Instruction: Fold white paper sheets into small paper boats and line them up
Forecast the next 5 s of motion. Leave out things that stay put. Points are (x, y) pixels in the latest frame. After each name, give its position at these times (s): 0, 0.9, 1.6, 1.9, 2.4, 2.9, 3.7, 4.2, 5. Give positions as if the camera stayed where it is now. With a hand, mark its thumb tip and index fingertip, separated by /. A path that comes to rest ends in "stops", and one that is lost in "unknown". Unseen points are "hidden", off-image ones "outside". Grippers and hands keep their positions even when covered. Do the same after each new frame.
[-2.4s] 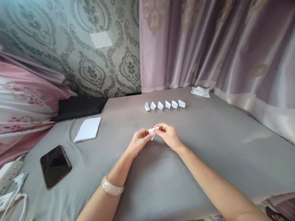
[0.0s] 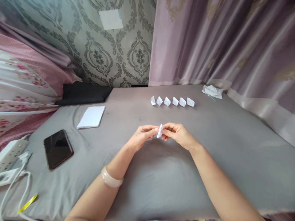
white paper boat: (160, 131) (159, 125) (158, 130) (157, 131) (158, 131) (157, 130) (153, 131) stops
left hand: (159, 129)/(161, 131) (159, 130)/(156, 129) (158, 128)/(159, 129) (157, 127)/(157, 129) (156, 127)/(155, 129) (157, 126)/(155, 131) (156, 128)/(154, 128) (155, 133)/(159, 128) (156, 133)/(157, 132)
right hand: (162, 131)/(160, 132) (161, 128)/(162, 129) (159, 129)/(161, 127) (158, 129)/(155, 131) (154, 133)/(154, 138) (153, 131)/(153, 140) (157, 133)/(152, 130) (159, 131)/(155, 131) (159, 131)/(156, 133)

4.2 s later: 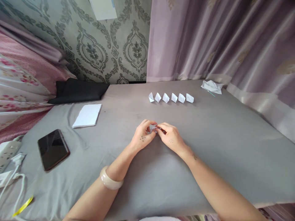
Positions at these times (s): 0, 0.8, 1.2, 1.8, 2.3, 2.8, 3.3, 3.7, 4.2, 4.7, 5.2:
left hand: (154, 131)/(158, 126) (155, 130)/(156, 130) (154, 131)/(157, 130) (149, 131)/(153, 129) (149, 135)/(153, 132) (153, 129)/(152, 130) (154, 127)/(151, 117) (153, 123)/(149, 115) (152, 120)/(150, 119) (154, 123)/(153, 126) (154, 123)/(151, 127)
right hand: (158, 129)/(154, 128) (158, 129)/(155, 130) (158, 129)/(155, 131) (161, 129)/(156, 128) (161, 134)/(156, 131) (157, 129)/(157, 133) (158, 128)/(161, 133) (156, 127)/(159, 131) (155, 129)/(153, 130) stops

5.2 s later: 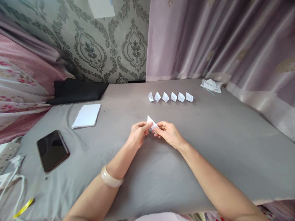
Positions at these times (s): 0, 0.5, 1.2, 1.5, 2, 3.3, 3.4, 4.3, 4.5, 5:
white paper boat: (152, 123) (153, 123) (150, 122) (153, 126) (153, 128) (150, 128) (151, 130) (156, 135) (157, 136) (145, 124)
left hand: (153, 123)/(151, 127) (154, 122)/(153, 126) (150, 118)/(150, 125) (153, 121)/(151, 120) (152, 121)/(154, 119) (149, 127)/(149, 129) (150, 128)/(150, 130) (156, 128)/(156, 132) (157, 128)/(158, 131) (143, 119)/(146, 121)
right hand: (152, 128)/(154, 128) (152, 127)/(153, 132) (150, 127)/(151, 132) (153, 130)/(152, 134) (157, 126)/(154, 129) (157, 125)/(154, 124) (157, 126)/(154, 123) (156, 126)/(154, 127) (157, 126)/(154, 127) (156, 134)/(148, 131)

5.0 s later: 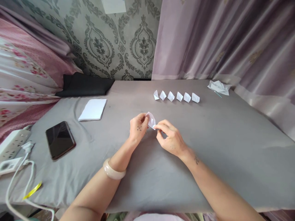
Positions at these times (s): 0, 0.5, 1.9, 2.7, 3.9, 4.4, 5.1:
white paper boat: (151, 121) (154, 121) (143, 115) (149, 94) stops
left hand: (149, 116)/(151, 119) (151, 117)/(152, 115) (139, 109)/(140, 113) (138, 109)/(137, 111) (100, 108)/(98, 108) (103, 112)/(94, 116) (99, 115)/(93, 114)
right hand: (160, 131)/(153, 128) (160, 128)/(156, 130) (146, 120)/(145, 122) (148, 99)/(148, 99) (155, 136)/(150, 136) stops

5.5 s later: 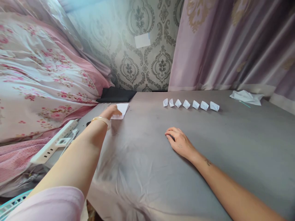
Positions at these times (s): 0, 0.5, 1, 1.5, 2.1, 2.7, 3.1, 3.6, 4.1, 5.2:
white paper sheet: (120, 110) (121, 109) (116, 104) (172, 119) (170, 126) (170, 127) (173, 126) (175, 125) (174, 124) (173, 123)
left hand: (122, 115)/(117, 112) (120, 115)/(118, 111) (117, 109)/(116, 109) (175, 121)/(174, 125) (168, 117)/(169, 121) (165, 122)/(165, 127) (156, 132)/(165, 121) (160, 133)/(170, 131) (168, 130)/(166, 134) (167, 126)/(163, 132)
right hand: (168, 135)/(164, 136) (169, 136)/(164, 136) (170, 136)/(164, 136) (183, 117)/(173, 125) (177, 124)/(177, 126) (180, 125)/(179, 133) (181, 126)/(184, 121) (194, 133)/(188, 127) (183, 134)/(179, 133) (182, 128)/(186, 134)

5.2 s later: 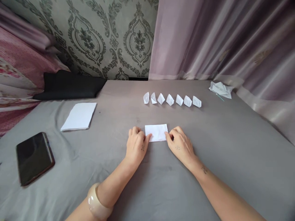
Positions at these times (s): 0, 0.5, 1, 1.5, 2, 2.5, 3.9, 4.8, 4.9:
left hand: (150, 135)/(145, 142) (149, 134)/(145, 143) (149, 134)/(145, 137) (150, 138)/(152, 137) (145, 141)/(152, 134) (145, 141)/(153, 137) (154, 142)/(159, 141) (153, 136)/(151, 140) (153, 135)/(151, 141)
right hand: (166, 134)/(171, 141) (167, 134)/(171, 140) (166, 134)/(170, 138) (163, 145)/(158, 135) (153, 153)/(150, 139) (171, 143)/(166, 142) (167, 148)/(160, 138) (166, 134)/(169, 143) (166, 133)/(168, 142)

